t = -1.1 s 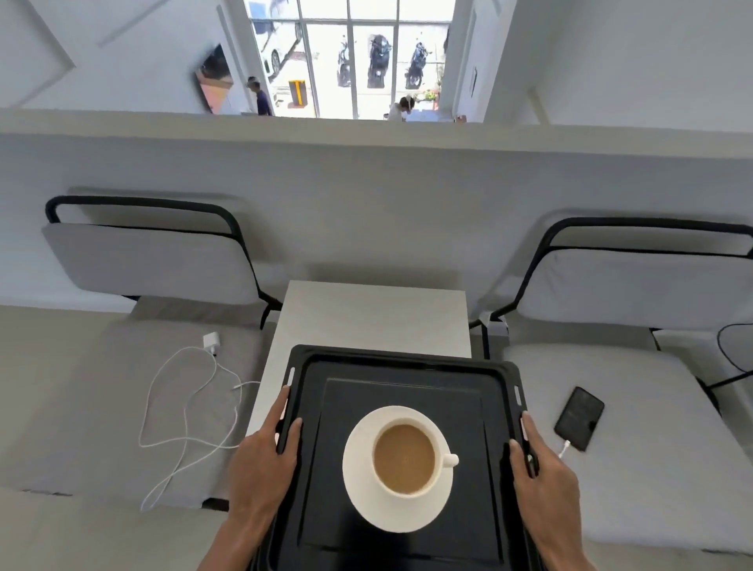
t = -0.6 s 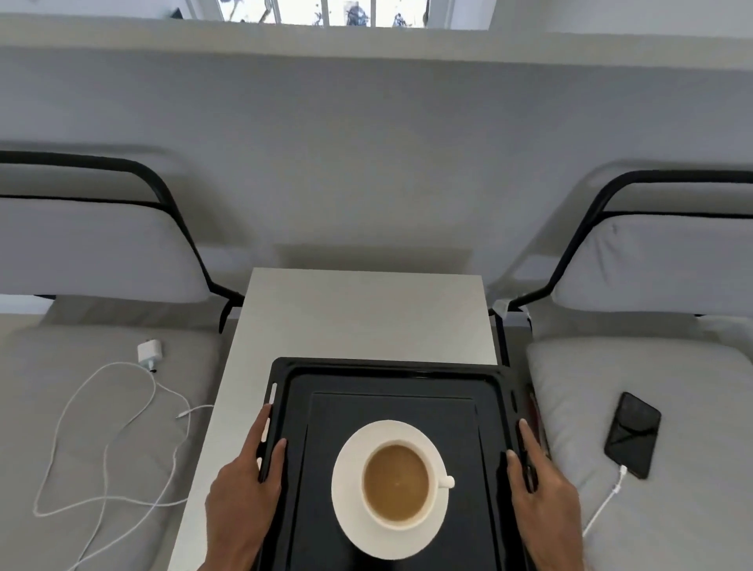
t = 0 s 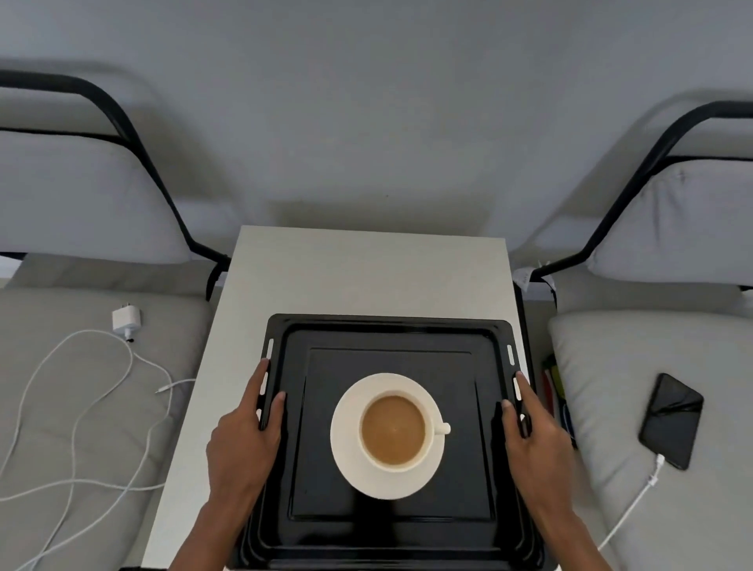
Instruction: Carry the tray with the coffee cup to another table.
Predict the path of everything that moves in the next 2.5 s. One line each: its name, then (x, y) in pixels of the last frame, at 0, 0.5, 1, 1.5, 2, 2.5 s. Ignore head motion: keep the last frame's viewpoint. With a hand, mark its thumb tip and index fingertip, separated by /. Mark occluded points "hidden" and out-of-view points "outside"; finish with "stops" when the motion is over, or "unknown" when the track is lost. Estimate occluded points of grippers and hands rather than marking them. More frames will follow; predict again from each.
black tray with coffee cup and saucer: (391, 438) (387, 418) (385, 411) (383, 408) stops
left hand: (279, 394)/(263, 359) (284, 375)/(267, 343) (288, 372)/(271, 340) (288, 372)/(271, 339) (286, 373)/(270, 337) (254, 413)/(256, 381)
right hand: (505, 406)/(517, 373) (499, 386)/(511, 356) (490, 381)/(501, 358) (486, 381)/(500, 365) (488, 386)/(501, 362) (516, 412)/(525, 385)

